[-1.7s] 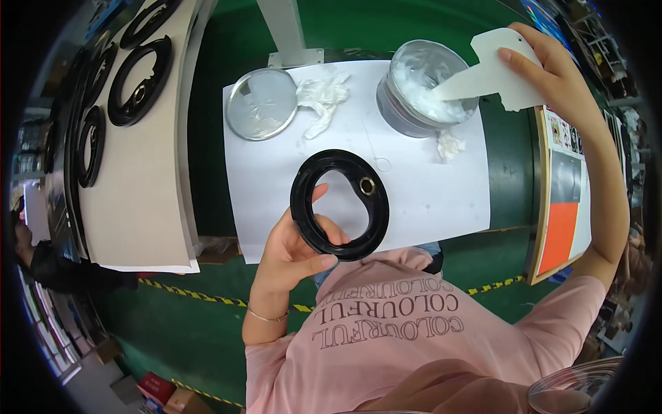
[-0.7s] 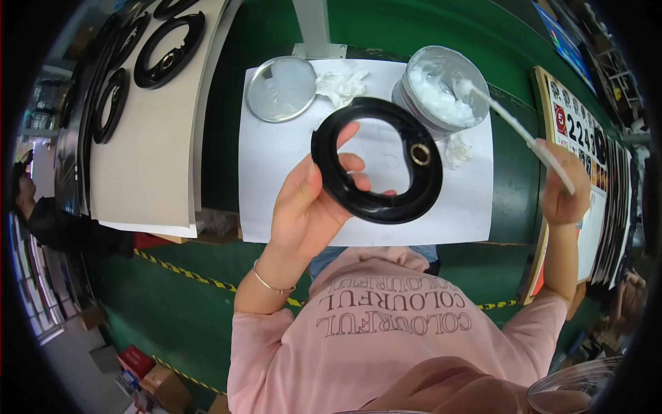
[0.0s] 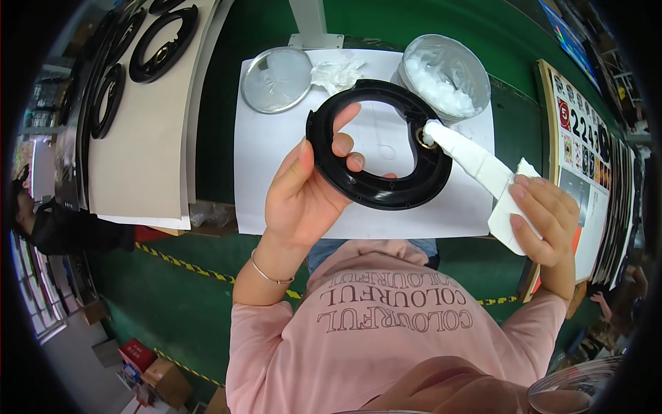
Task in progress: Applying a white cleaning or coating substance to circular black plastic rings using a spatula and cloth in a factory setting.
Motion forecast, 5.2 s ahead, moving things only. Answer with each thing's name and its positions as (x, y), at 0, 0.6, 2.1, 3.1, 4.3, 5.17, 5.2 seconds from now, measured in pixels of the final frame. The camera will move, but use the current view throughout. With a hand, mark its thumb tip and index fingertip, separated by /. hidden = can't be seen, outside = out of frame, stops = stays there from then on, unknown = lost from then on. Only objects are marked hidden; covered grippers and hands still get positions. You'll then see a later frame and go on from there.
black plastic ring with brass insert: (379, 145) (374, 148) (331, 131) (345, 151) (349, 159) stops
white plastic spatula: (494, 178) (488, 188) (530, 157) (523, 158) (475, 176) (475, 166) (475, 164)
left hand: (298, 139)/(350, 108) (296, 152)/(348, 110) (273, 184)/(287, 124) (301, 201)/(307, 131) (346, 236)/(324, 147) (349, 230)/(328, 153) (350, 230)/(329, 154)
right hand: (516, 211)/(520, 217) (517, 228)/(514, 234) (544, 185)/(549, 170) (539, 174)/(541, 162) (514, 199)/(519, 192) (507, 183)/(512, 168) (506, 178)/(511, 162)

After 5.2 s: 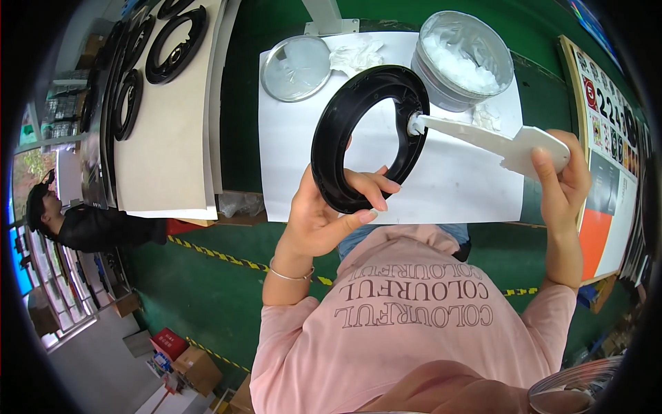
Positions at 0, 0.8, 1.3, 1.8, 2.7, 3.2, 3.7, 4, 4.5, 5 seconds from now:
black plastic ring with brass insert: (370, 140) (367, 129) (366, 130) (385, 130) (388, 135) (385, 135) (383, 134) (383, 134) (383, 130) (359, 129)
white plastic spatula: (502, 144) (529, 111) (536, 149) (529, 164) (508, 171) (506, 170) (502, 177) (498, 178) (532, 153) (524, 149)
left hand: (375, 214)/(349, 137) (373, 203)/(338, 120) (343, 189)/(327, 115) (379, 208)/(346, 116) (396, 217)/(364, 127) (394, 215)/(360, 124) (392, 214)/(353, 123) (392, 215)/(353, 122) (383, 208)/(344, 121) (336, 188)/(320, 117)
right hand: (534, 159)/(539, 141) (556, 123)/(551, 107) (548, 179)/(546, 170) (560, 181)/(568, 164) (532, 192)/(532, 179) (530, 195)/(535, 182) (529, 200)/(532, 194) (527, 202)/(528, 195) (552, 173)/(560, 155) (533, 179)/(530, 168)

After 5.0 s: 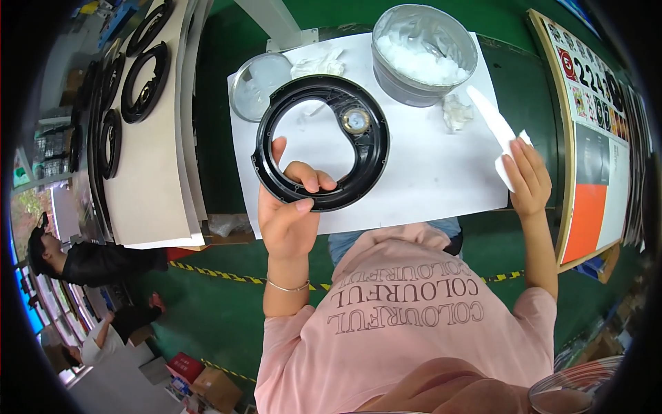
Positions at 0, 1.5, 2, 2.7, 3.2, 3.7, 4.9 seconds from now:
black plastic ring with brass insert: (321, 143) (325, 146) (314, 147) (321, 147) (326, 146) (332, 151) (318, 146)
white plastic spatula: (502, 134) (492, 71) (598, 163) (507, 71) (528, 98) (501, 71) (483, 170)
left hand: (306, 204)/(283, 137) (318, 202)/(287, 153) (310, 200)/(276, 153) unknown
right hand: (515, 163)/(510, 152) (521, 107)/(513, 90) (577, 167)/(586, 154) (535, 92)/(527, 77) (546, 119)/(536, 105) (531, 97)/(526, 79) (509, 178)/(519, 161)

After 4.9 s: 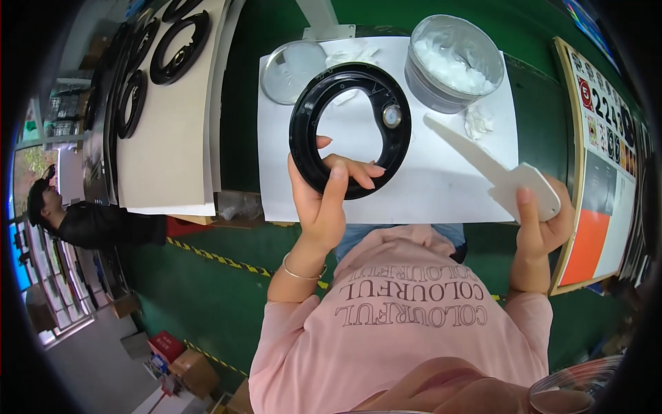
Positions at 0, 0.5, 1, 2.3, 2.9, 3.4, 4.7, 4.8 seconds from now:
black plastic ring with brass insert: (350, 130) (359, 133) (355, 132) (355, 130) (349, 127) (346, 124) (364, 137) (369, 136)
white plastic spatula: (500, 176) (488, 166) (486, 168) (453, 173) (466, 158) (458, 139) (534, 106) (531, 100)
left hand: (339, 166)/(328, 137) (352, 173)/(338, 142) (345, 170)/(332, 140) (349, 166)/(338, 134) (344, 164)/(330, 133) (339, 160)/(325, 130) (334, 161)/(333, 128) (337, 159)/(338, 127)
right hand: (522, 186)/(533, 172) (510, 175)/(519, 163) (508, 181)/(516, 172) (478, 201)/(481, 187) (491, 175)/(489, 164) (493, 136)/(489, 121) (557, 98)/(551, 72) (553, 91)/(546, 66)

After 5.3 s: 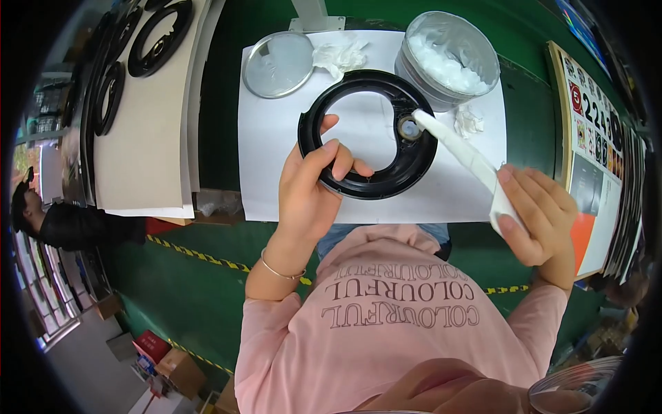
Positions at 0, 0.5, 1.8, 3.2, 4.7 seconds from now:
white plastic spatula: (479, 168) (477, 174) (523, 130) (521, 108) (482, 170)
left hand: (324, 144)/(336, 117) (331, 146)/(342, 117) (336, 158)/(335, 123) (326, 158)/(328, 128) (335, 154)/(341, 123)
right hand: (506, 199)/(508, 190) (502, 211)/(497, 223) (541, 156)/(546, 138) (540, 144)/(538, 128) (511, 209)/(511, 194)

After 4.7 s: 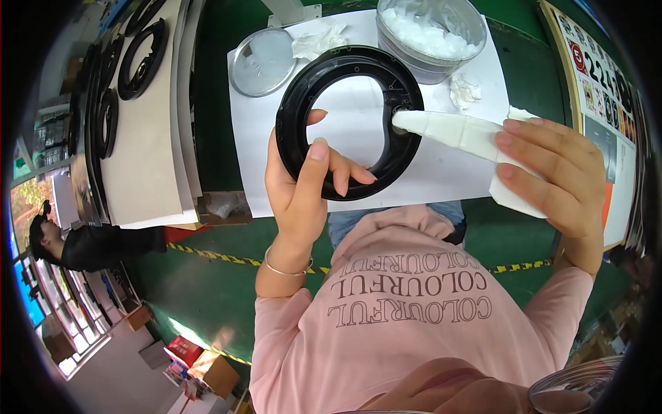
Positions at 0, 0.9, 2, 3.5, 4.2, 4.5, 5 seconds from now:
black plastic ring with brass insert: (350, 123) (342, 115) (346, 112) (349, 105) (357, 110) stops
white plastic spatula: (476, 139) (468, 123) (466, 137) (511, 146) (497, 133) (492, 140) (492, 140)
left hand: (316, 142)/(319, 110) (322, 145)/(316, 115) (299, 123)/(313, 96) (326, 135)/(320, 102) (345, 144)/(333, 112) (340, 142)/(330, 110) (339, 142)/(330, 110)
right hand: (514, 180)/(511, 163) (503, 121)/(490, 104) (498, 176)/(495, 161) (551, 161)/(553, 135) (530, 146)/(528, 119) (525, 156)/(523, 132) (524, 160)/(523, 134)

